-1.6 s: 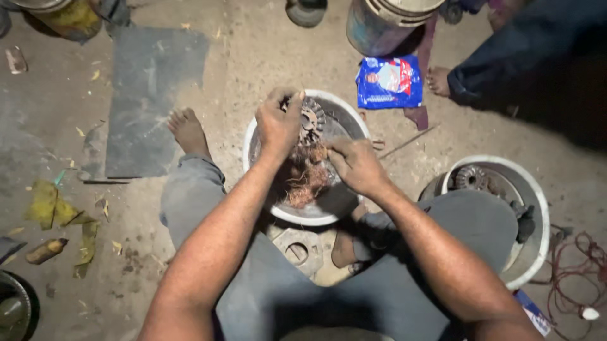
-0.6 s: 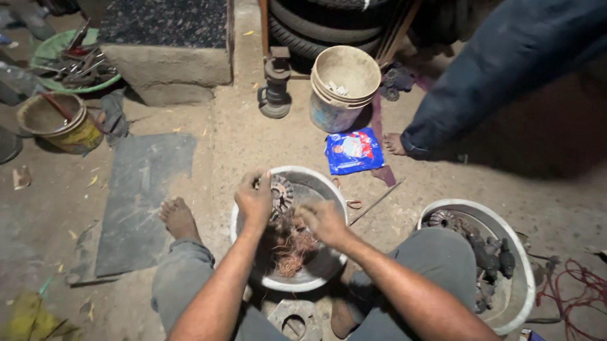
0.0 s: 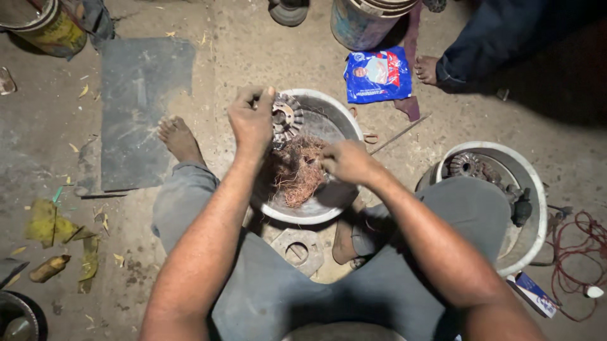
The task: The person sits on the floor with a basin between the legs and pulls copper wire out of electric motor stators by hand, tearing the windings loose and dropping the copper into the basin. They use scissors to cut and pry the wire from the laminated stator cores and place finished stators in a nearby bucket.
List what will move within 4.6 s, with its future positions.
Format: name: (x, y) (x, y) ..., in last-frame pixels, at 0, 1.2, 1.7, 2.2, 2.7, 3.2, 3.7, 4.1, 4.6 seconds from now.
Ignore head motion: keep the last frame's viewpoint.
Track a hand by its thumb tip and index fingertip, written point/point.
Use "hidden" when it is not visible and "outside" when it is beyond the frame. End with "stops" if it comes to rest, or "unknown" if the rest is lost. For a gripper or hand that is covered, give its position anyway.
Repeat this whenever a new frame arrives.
round toothed motor stator: (283, 118) (293, 122) (287, 119) (294, 121) (296, 122) (292, 120) (297, 123) (295, 120) (287, 126)
left hand: (270, 91)/(271, 94) (284, 97)/(281, 97) (276, 92)/(276, 94) (283, 95)/(280, 96) (289, 96)/(288, 98) (283, 93)/(281, 94) (288, 96)/(286, 97) (288, 94)/(285, 95) (283, 99)/(285, 100)
right hand: (325, 154)/(323, 150) (323, 143)/(318, 143) (337, 145)/(332, 144) (323, 141)/(316, 141) (315, 157)/(313, 149) (324, 149)/(323, 147) (319, 151)/(318, 141) (324, 152)/(323, 152) (351, 132)/(349, 130)

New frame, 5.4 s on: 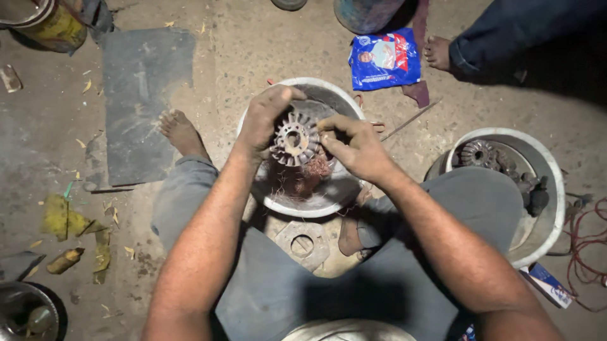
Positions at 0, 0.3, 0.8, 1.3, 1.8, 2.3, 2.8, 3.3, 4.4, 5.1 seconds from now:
round toothed motor stator: (295, 138) (318, 100) (336, 93) (315, 94) (289, 111) (310, 110) (316, 111) (314, 122) (295, 124) (297, 129)
left hand: (289, 93)/(301, 98) (322, 104)/(322, 76) (338, 66)/(325, 73) (307, 81)/(311, 65) (276, 97)/(296, 88) (297, 94)/(306, 90) (303, 96)/(309, 89) (303, 108)/(312, 115) (282, 105)/(316, 109) (293, 105)/(319, 109)
right hand: (324, 139)/(319, 127) (340, 110)/(343, 108) (279, 100)/(285, 99) (336, 117)/(336, 106) (336, 137)/(331, 115) (342, 126)/(341, 117) (335, 131)/(332, 130) (330, 127)/(329, 121) (330, 133)/(333, 122) (333, 126)/(332, 121)

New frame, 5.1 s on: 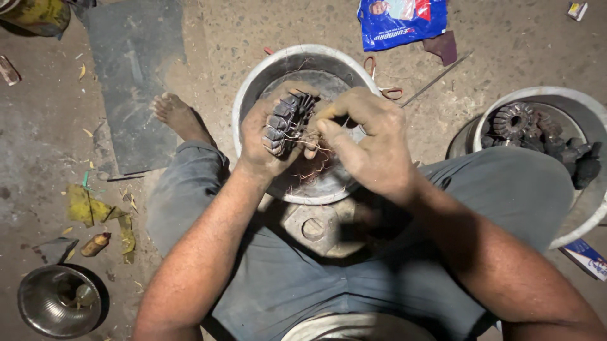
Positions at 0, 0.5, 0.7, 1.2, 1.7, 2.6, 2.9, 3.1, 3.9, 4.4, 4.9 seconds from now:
round toothed motor stator: (287, 122) (286, 121) (299, 124) (306, 123) (243, 114) (226, 135) (225, 143) (215, 151) (240, 139) (253, 117) (276, 102)
orange-handled scissors: (377, 85) (377, 85) (377, 85) (377, 85) (377, 85) (377, 85) (377, 85) (379, 81) (416, 49) (501, 21) (288, 92)
left hand: (279, 95)/(313, 95) (280, 101)/(305, 95) (293, 108)/(307, 97) (290, 107)/(308, 87) (224, 94)/(251, 81) (212, 112)/(239, 107) (209, 120)/(237, 110) (205, 123)/(227, 117) (225, 115)/(252, 111) (242, 96)/(265, 86) (266, 87)/(296, 65)
right hand: (327, 122)/(324, 117) (320, 129)/(318, 124) (320, 134)/(319, 130) (332, 135)/(335, 130) (492, 87)/(484, 79) (379, 113)/(386, 111) (379, 120)/(381, 118) (382, 104)/(385, 103) (409, 72)/(417, 69) (510, 36)/(519, 33) (410, 38)/(413, 41)

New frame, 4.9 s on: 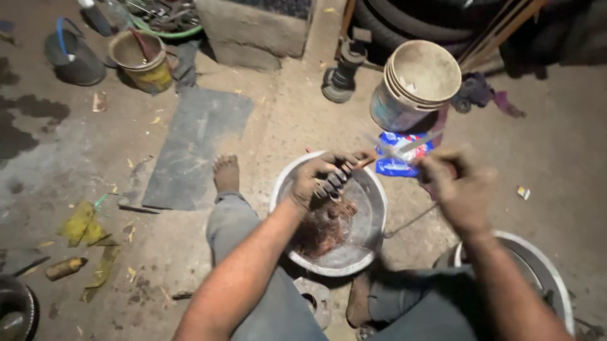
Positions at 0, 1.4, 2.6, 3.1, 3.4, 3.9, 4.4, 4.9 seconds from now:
round toothed motor stator: (334, 178) (331, 167) (321, 166) (294, 168) (304, 171) (317, 179) (321, 176) (320, 173)
orange-handled scissors: (398, 154) (378, 142) (379, 144) (356, 175) (350, 184) (354, 188) (350, 187) (348, 189)
left hand: (332, 167)/(354, 160) (329, 153)/(350, 149) (320, 147)/(342, 149) (294, 149)/(312, 147) (309, 156)/(327, 156) (320, 155)/(342, 163) (320, 155)/(347, 164) (333, 172)/(342, 162)
right hand: (431, 164)/(433, 166) (385, 155)/(382, 148) (383, 174)/(379, 157) (362, 198)/(363, 177) (358, 206)/(352, 178) (361, 211)/(353, 175) (349, 206)/(353, 187) (338, 218)/(347, 203)

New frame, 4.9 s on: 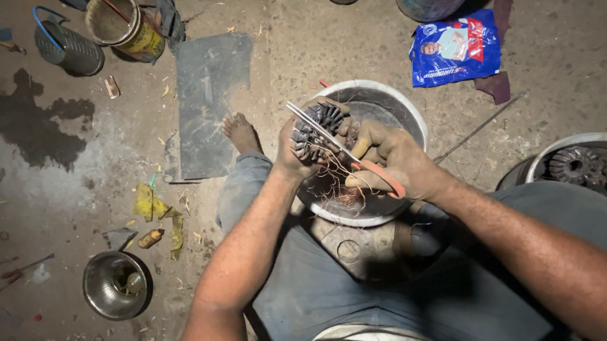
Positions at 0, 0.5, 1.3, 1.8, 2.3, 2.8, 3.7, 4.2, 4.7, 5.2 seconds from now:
round toothed motor stator: (316, 132) (333, 142) (316, 130) (340, 127) (335, 122) (342, 127) (346, 127) (347, 121) (352, 121) (343, 112)
orange-handled scissors: (347, 152) (344, 151) (460, 137) (453, 141) (439, 148) hidden hidden hidden hidden hidden
left hand: (330, 128)/(342, 108) (340, 130)/(362, 126) (313, 109)/(340, 102) (327, 111)/(349, 99) (361, 136)/(358, 103) (350, 128)/(361, 107) (338, 112)/(358, 104) (335, 113)/(334, 89) (341, 119)/(342, 90) (331, 106)/(326, 84)
right hand: (347, 185)/(357, 162) (341, 183)/(352, 163) (456, 150)/(469, 133) (383, 135)/(382, 123) (348, 142)/(342, 127) (352, 131)/(355, 121) (366, 119)/(371, 117) (379, 120)/(380, 121) (374, 132)/(380, 129) (383, 123)/(390, 123)

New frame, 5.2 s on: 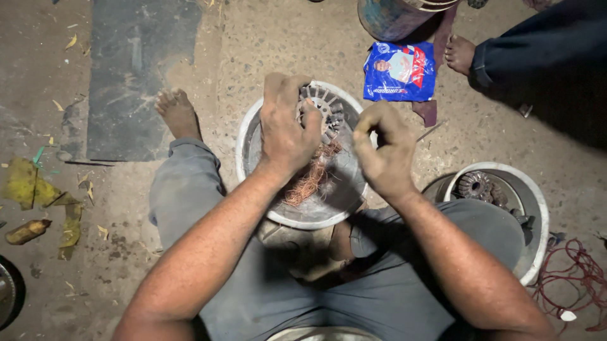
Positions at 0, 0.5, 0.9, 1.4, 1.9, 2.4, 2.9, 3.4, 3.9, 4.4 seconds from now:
round toothed motor stator: (320, 114) (321, 113) (320, 121) (322, 114) (325, 112) (284, 100) (292, 113) stops
left hand: (307, 105)/(306, 81) (312, 107)/(309, 80) (319, 111)/(316, 82) (315, 107)/(314, 83) (310, 100)/(311, 78) (268, 80)/(272, 70) (284, 92)/(290, 79) (280, 91)/(296, 81) stops
right hand: (358, 132)/(364, 134) (330, 137)/(332, 122) (337, 155)/(338, 142) (333, 138)/(343, 132) (341, 137)/(345, 141) (370, 133)/(380, 136) (363, 142)/(371, 143) (363, 146)/(380, 142) (342, 117)/(335, 115) (331, 133)/(331, 117)

